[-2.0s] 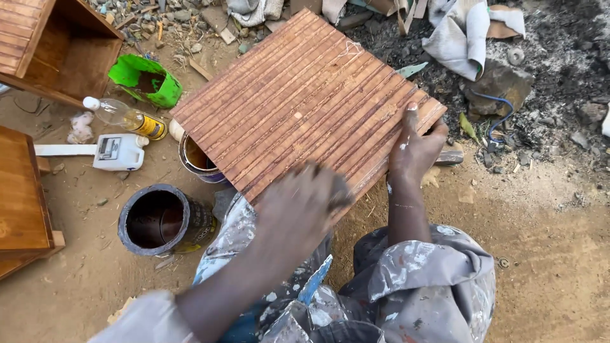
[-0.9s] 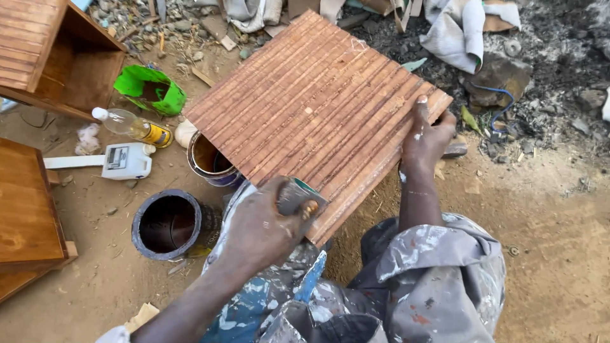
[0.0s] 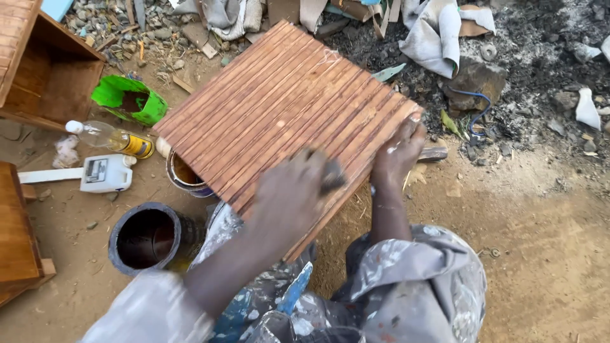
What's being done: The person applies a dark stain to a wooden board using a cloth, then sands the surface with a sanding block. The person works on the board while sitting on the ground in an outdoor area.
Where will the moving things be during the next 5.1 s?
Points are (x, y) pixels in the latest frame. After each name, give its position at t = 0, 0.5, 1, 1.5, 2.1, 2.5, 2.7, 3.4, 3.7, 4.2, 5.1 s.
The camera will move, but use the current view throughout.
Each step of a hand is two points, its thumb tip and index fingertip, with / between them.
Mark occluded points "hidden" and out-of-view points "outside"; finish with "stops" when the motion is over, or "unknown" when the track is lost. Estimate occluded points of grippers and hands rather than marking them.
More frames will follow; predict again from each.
folded grey sandpaper with teal backing: (331, 176) (358, 138) (372, 117) (431, 72) (373, 135) (367, 128) (311, 185) (383, 120) (310, 187) (342, 158) (375, 122)
left hand: (327, 195)/(322, 168) (358, 148)/(353, 125) (377, 118)/(379, 97) (405, 82)/(408, 72) (353, 152)/(360, 128) (373, 146)/(360, 124) (311, 195)/(310, 171) (371, 140)/(369, 120) (320, 198)/(317, 171) (347, 166)/(338, 145) (387, 125)/(378, 108)
right hand: (408, 115)/(393, 121) (412, 110)/(395, 123) (413, 118)/(399, 123) (412, 115)/(398, 119) (412, 117)/(410, 122) (410, 115)/(410, 116) (407, 116)/(401, 122) (410, 109)/(402, 118) (408, 108)/(400, 118) (410, 110)/(399, 119) (414, 115)/(404, 115)

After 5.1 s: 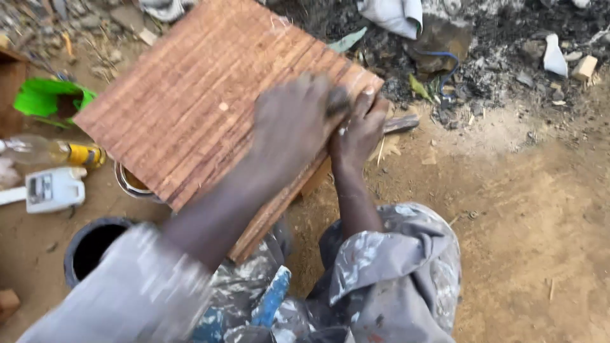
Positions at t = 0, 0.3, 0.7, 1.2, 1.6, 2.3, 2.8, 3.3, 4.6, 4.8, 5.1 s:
folded grey sandpaper with teal backing: (336, 100) (370, 62) (370, 65) (337, 96) (319, 123) (226, 235) (242, 173) (233, 177) (244, 202) (247, 200) (266, 196)
left hand: (349, 102)/(337, 84) (347, 72)/(350, 57) (364, 76)/(352, 62) (323, 117)/(323, 97) (302, 146)/(301, 124) (229, 245)/(222, 217) (239, 189)/(233, 166) (240, 188)/(233, 173) (246, 219)/(245, 190) (244, 225)/(243, 196) (265, 215)/(255, 195)
right hand: (376, 88)/(368, 88) (377, 84)/(364, 95) (378, 84)/(366, 94) (371, 82)/(364, 94) (370, 85)/(368, 92) (368, 81)/(365, 83) (254, 210)/(258, 192) (260, 204)/(268, 199) (310, 135)/(317, 108) stops

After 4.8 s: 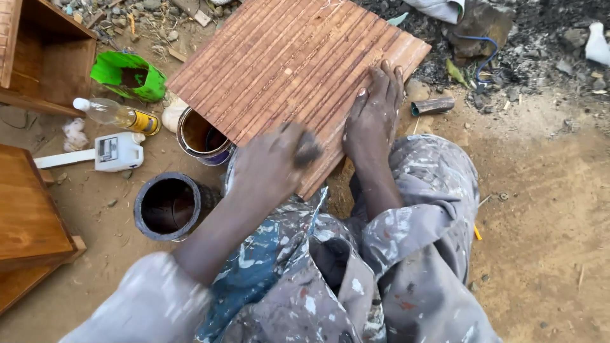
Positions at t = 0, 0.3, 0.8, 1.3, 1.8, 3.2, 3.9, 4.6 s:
folded grey sandpaper with teal backing: (307, 150) (324, 147) (294, 188) (300, 171) (297, 154) (293, 168) (307, 143) (300, 156)
left hand: (303, 171)/(303, 146) (322, 163)/(314, 146) (291, 203)/(289, 170) (297, 186)/(291, 159) (296, 178)/(292, 151) (296, 189)/(290, 160) (307, 157)/(301, 138) (306, 172)/(295, 147)
right hand: (367, 96)/(373, 73) (366, 92)/(371, 72) (370, 96)/(375, 71) (367, 96)/(371, 74) (370, 97)/(373, 72) (373, 89)/(416, 85) (372, 90)/(400, 87) (377, 97)/(409, 94)

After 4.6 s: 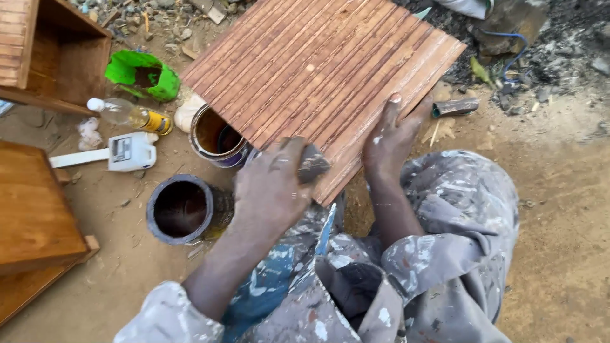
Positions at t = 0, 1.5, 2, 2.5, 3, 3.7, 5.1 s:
folded grey sandpaper with teal backing: (312, 164) (332, 156) (363, 128) (315, 162) (275, 158) (314, 129) (287, 163)
left hand: (317, 181)/(306, 154) (344, 166)/(331, 143) (362, 139)/(360, 113) (316, 173)/(317, 149) (297, 154)/(273, 146) (293, 121)/(288, 113) (303, 169)/(303, 147)
right hand: (394, 102)/(427, 99) (404, 109)/(426, 96) (406, 108)/(423, 93) (410, 102)/(427, 95) (395, 101)/(435, 84) (300, 152)/(348, 108) (309, 163)/(308, 141)

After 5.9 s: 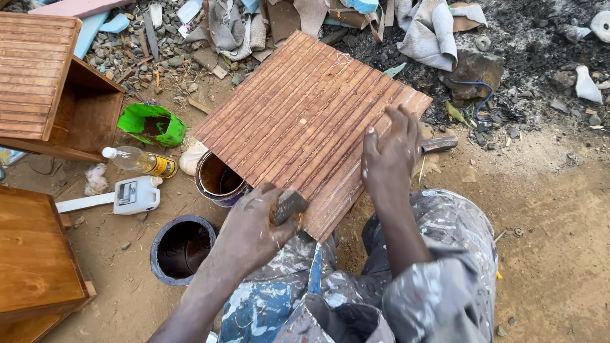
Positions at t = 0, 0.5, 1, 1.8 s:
folded grey sandpaper with teal backing: (291, 206) (342, 149) (352, 134) (329, 173)
left hand: (294, 223)/(288, 208) (347, 168)/(337, 157) (359, 158)/(350, 151) (333, 196)/(325, 181)
right hand: (374, 133)/(387, 111) (408, 108)/(432, 99) (412, 104)/(432, 106) (407, 106)/(433, 105)

